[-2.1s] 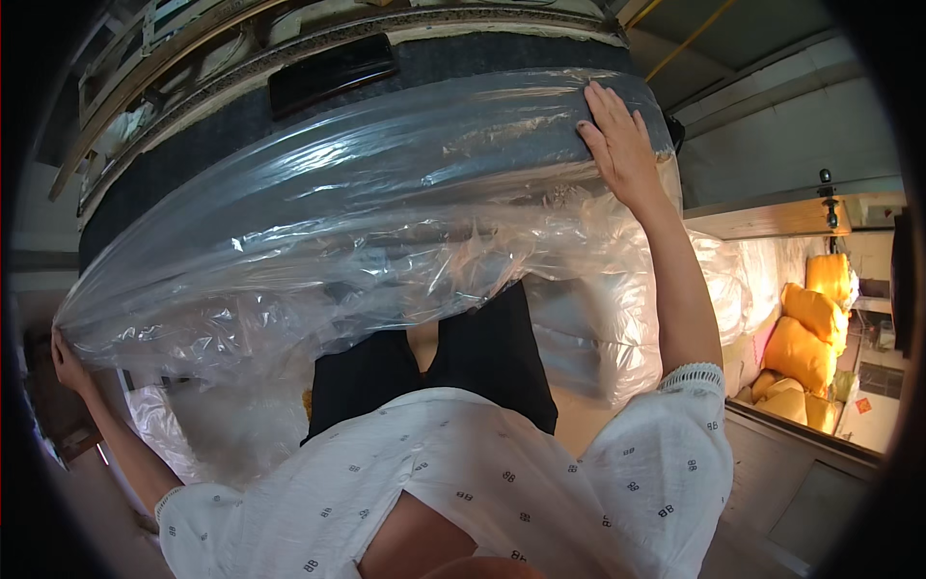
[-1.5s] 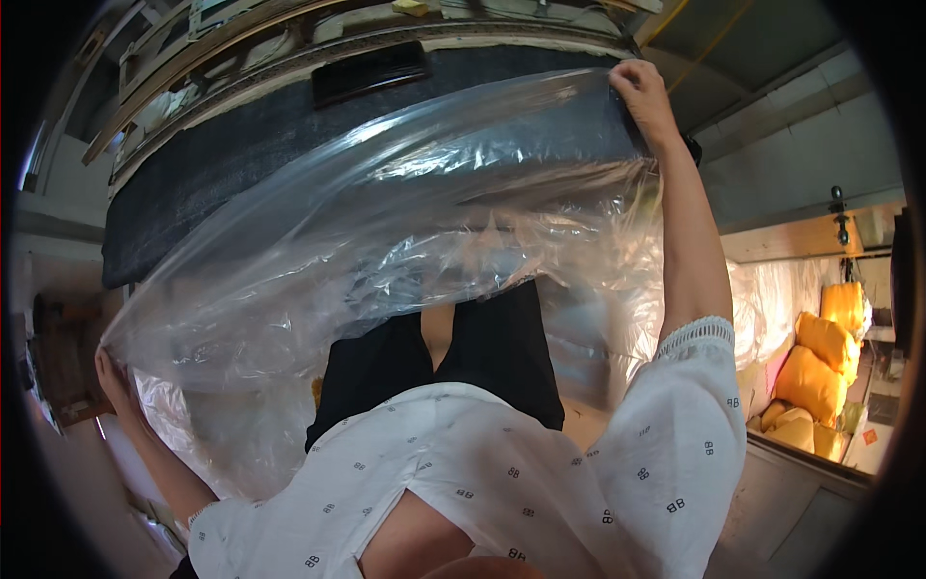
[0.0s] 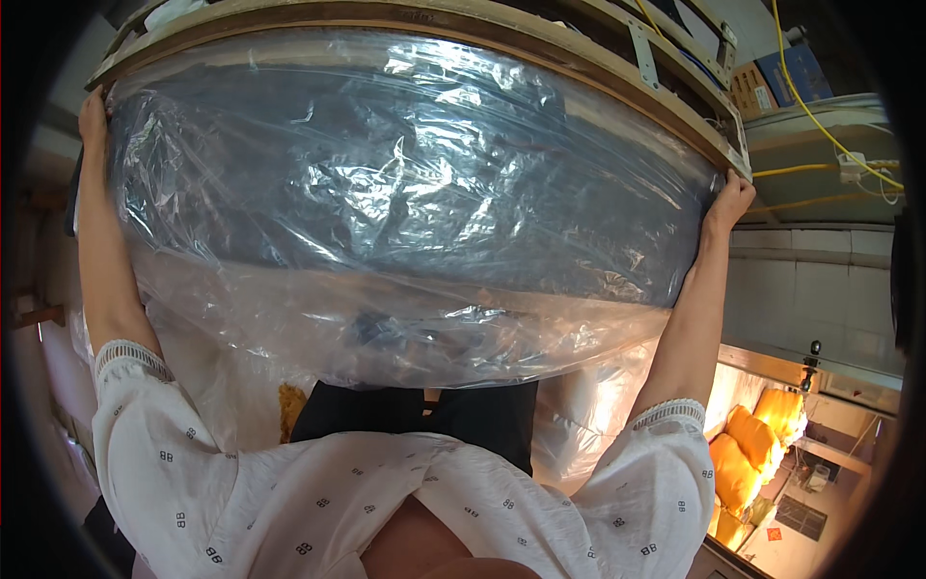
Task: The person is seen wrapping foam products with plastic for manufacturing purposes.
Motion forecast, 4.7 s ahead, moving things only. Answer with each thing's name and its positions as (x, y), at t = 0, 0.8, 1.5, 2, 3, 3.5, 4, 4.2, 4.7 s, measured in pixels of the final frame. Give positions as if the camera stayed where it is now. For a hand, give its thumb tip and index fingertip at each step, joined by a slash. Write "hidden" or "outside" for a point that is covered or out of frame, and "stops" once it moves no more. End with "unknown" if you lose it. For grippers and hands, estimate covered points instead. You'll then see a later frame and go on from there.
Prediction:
large clear plastic bag: (405, 210) (392, 268) (524, 354) (568, 370) (533, 304) (507, 276) (426, 303) (415, 317) (396, 276)
right hand: (730, 169)/(732, 180) (657, 232)/(650, 219) (632, 304)/(641, 271) (704, 315)/(710, 297) (808, 251)/(820, 251) (724, 216)/(742, 206) (733, 215)/(729, 208) (692, 179)/(688, 163) (265, 306)/(268, 272)

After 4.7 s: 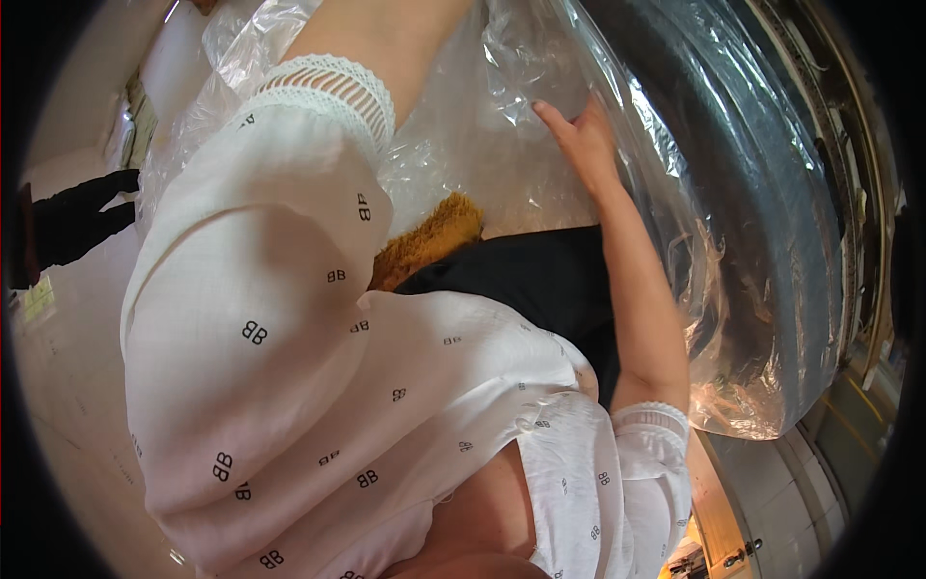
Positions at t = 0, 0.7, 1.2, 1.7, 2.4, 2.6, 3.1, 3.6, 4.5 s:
large clear plastic bag: (680, 203) (713, 269) (728, 313) (708, 288) (686, 261) (681, 261) (672, 261) (675, 192) (675, 161)
right hand: (546, 115)/(567, 95) (782, 532)/(779, 519) (749, 550)/(754, 538) (761, 441)/(785, 442) (802, 386)/(800, 387) (802, 382)/(798, 381) (809, 356)/(810, 355) (838, 359)/(840, 358) (839, 352)/(834, 366)

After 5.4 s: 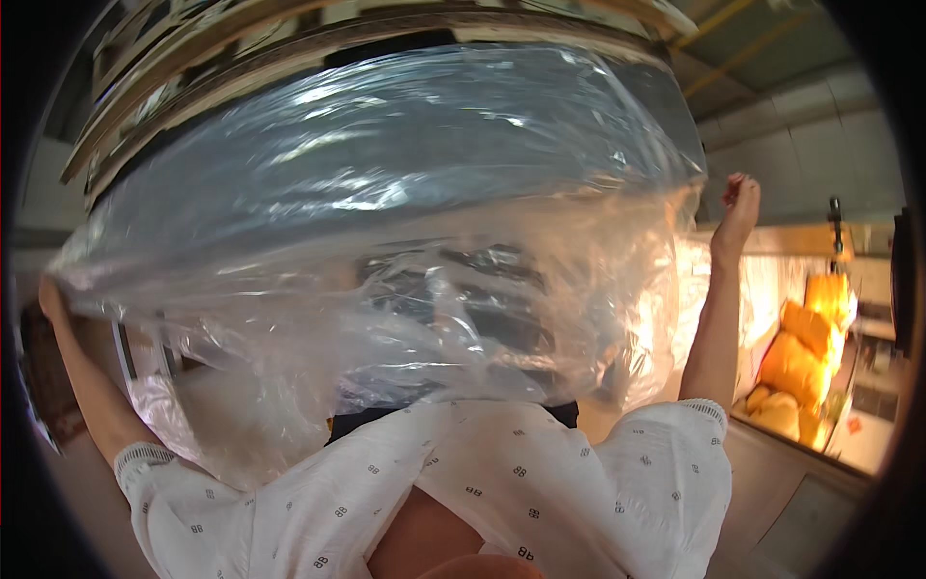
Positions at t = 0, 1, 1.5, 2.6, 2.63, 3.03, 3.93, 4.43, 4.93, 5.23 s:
large clear plastic bag: (405, 232) (599, 258) (429, 255) (413, 261) (425, 264) (383, 295) (418, 309) (439, 300) (449, 304) (450, 251)
left hand: (44, 274)/(42, 267) (311, 179)/(299, 182) (163, 227)/(157, 229) (176, 209)/(171, 208) (202, 199)/(197, 195) (525, 280)/(508, 258) (524, 291)/(562, 251) (493, 251)/(487, 235) (470, 186)/(455, 188) (442, 64)/(430, 62)
right hand: (738, 183)/(727, 179) (826, 194)/(854, 193) (647, 220)/(658, 194) (637, 176)/(612, 172) (630, 190)/(606, 180) (571, 247)/(548, 240) (597, 251)/(584, 221) (599, 204)/(606, 194) (594, 107)/(598, 99) (554, 29)/(557, 29)

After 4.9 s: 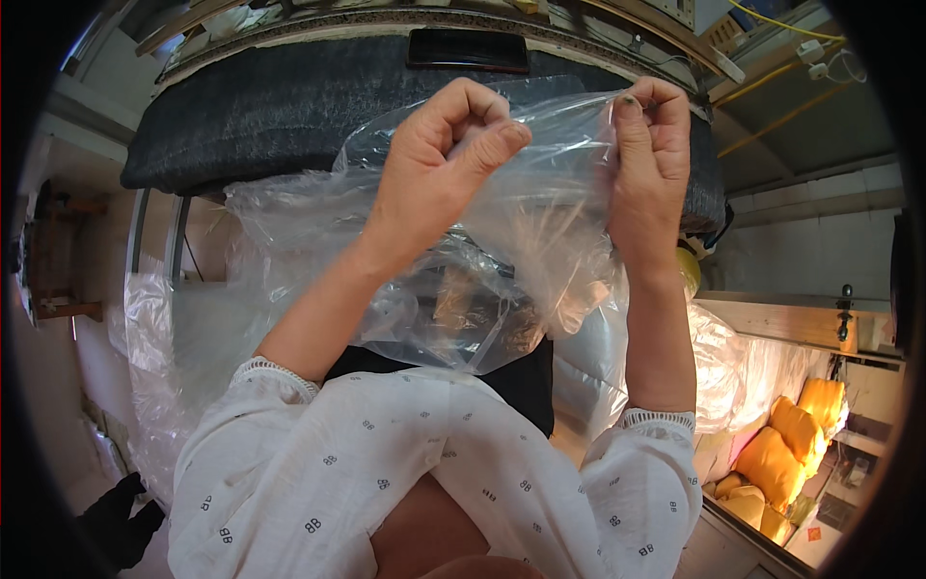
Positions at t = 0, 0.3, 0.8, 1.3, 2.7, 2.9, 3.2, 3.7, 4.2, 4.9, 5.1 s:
large clear plastic bag: (477, 232) (473, 221) (472, 200) (477, 197) (489, 233) (476, 230) (462, 240) (460, 245) (454, 239) (426, 250) (421, 249)
left hand: (524, 133)/(509, 136) (512, 58)/(501, 56) (497, 12)/(480, 13) (495, 21)/(467, 26) (422, 197)/(428, 177) (322, 176)/(331, 161) (343, 202)/(343, 190) (333, 249)/(328, 234) (310, 268)/(309, 263) (233, 304)/(227, 305) (240, 276)/(238, 280)
right hand: (626, 105)/(630, 101) (607, 57)/(609, 59) (588, 40)/(594, 42) (605, 47)/(623, 55) (712, 173)/(698, 160) (742, 189)/(717, 182) (737, 181)/(730, 167) (722, 151)/(709, 144) (621, 125)/(618, 121) (550, 110)/(558, 103) (547, 95)/(549, 87)

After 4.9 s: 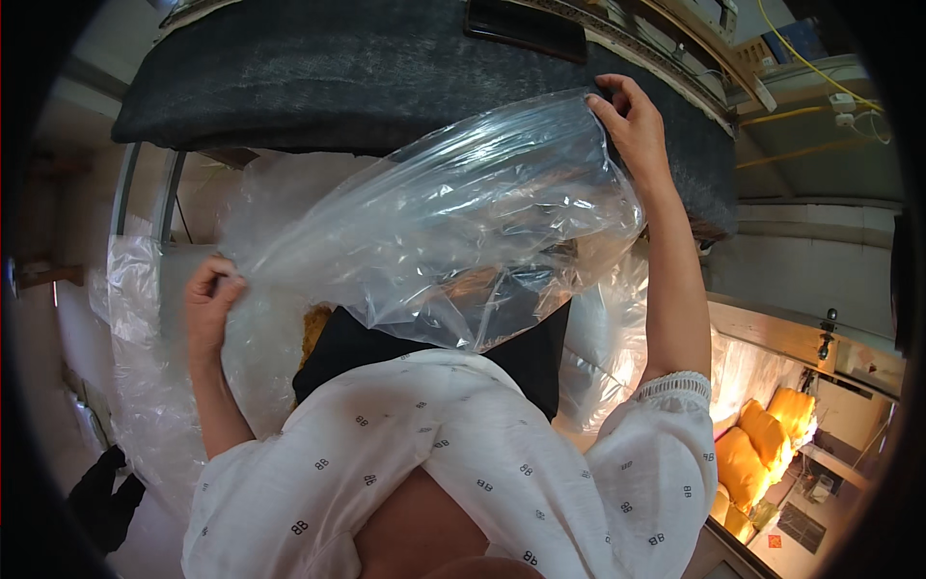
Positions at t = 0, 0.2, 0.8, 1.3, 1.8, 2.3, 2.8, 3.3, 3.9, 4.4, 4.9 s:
large clear plastic bag: (463, 232) (454, 228) (446, 146) (450, 140) (456, 137) (453, 160) (439, 226) (419, 266) (456, 266) (553, 209) (458, 169)
left hand: (236, 279)/(229, 280) (243, 247)/(240, 251) outside outside outside (219, 44)/(219, 60) (592, 203)/(611, 180) (567, 259)/(589, 247) unknown
right hand: (594, 103)/(601, 97) (594, 88)/(596, 80) (659, 64)/(659, 66) (656, 53)/(672, 67) (698, 67)/(695, 79) (662, 123)/(656, 126) (614, 252)/(592, 249) (583, 310)/(574, 260) (790, 323)/(788, 302) (745, 193)/(752, 180) (733, 159)/(729, 162)

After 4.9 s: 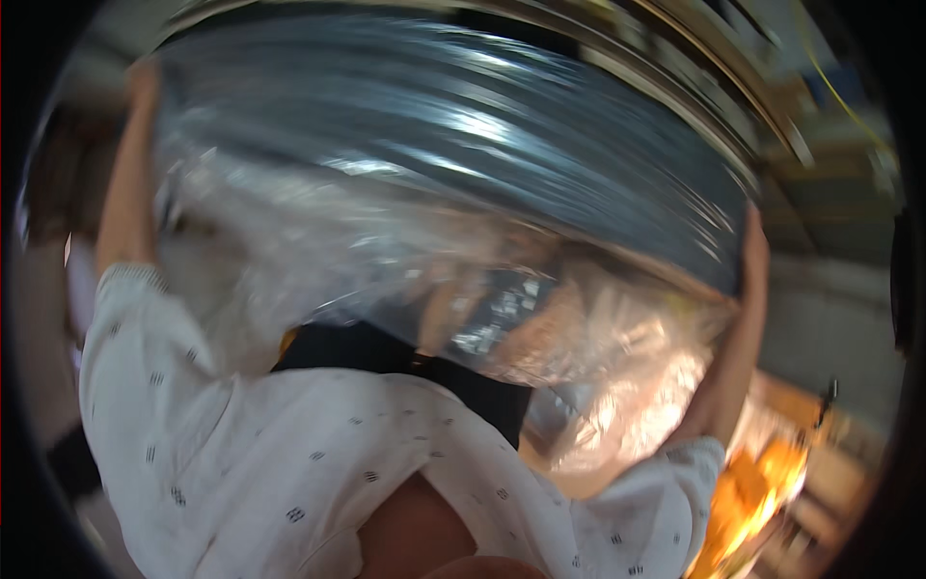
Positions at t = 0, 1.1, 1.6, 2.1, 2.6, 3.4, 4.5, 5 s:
large clear plastic bag: (441, 195) (365, 234) (437, 164) (473, 244) (484, 195) (466, 235) (428, 225) (414, 235)
left hand: (159, 57)/(159, 60) (160, 33)/(167, 32) (177, 24)/(176, 26) (180, 18)/(177, 19) (171, 32)/(166, 34) (167, 35)/(163, 37) (138, 55)/(139, 58) (68, 109)/(73, 101)
right hand: (752, 211)/(747, 212) (576, 324)/(557, 295) (589, 350)/(621, 338) (729, 433)/(736, 413) (784, 417)/(804, 405) (675, 364)/(694, 348) (656, 273)/(650, 276) (672, 249)/(677, 251)

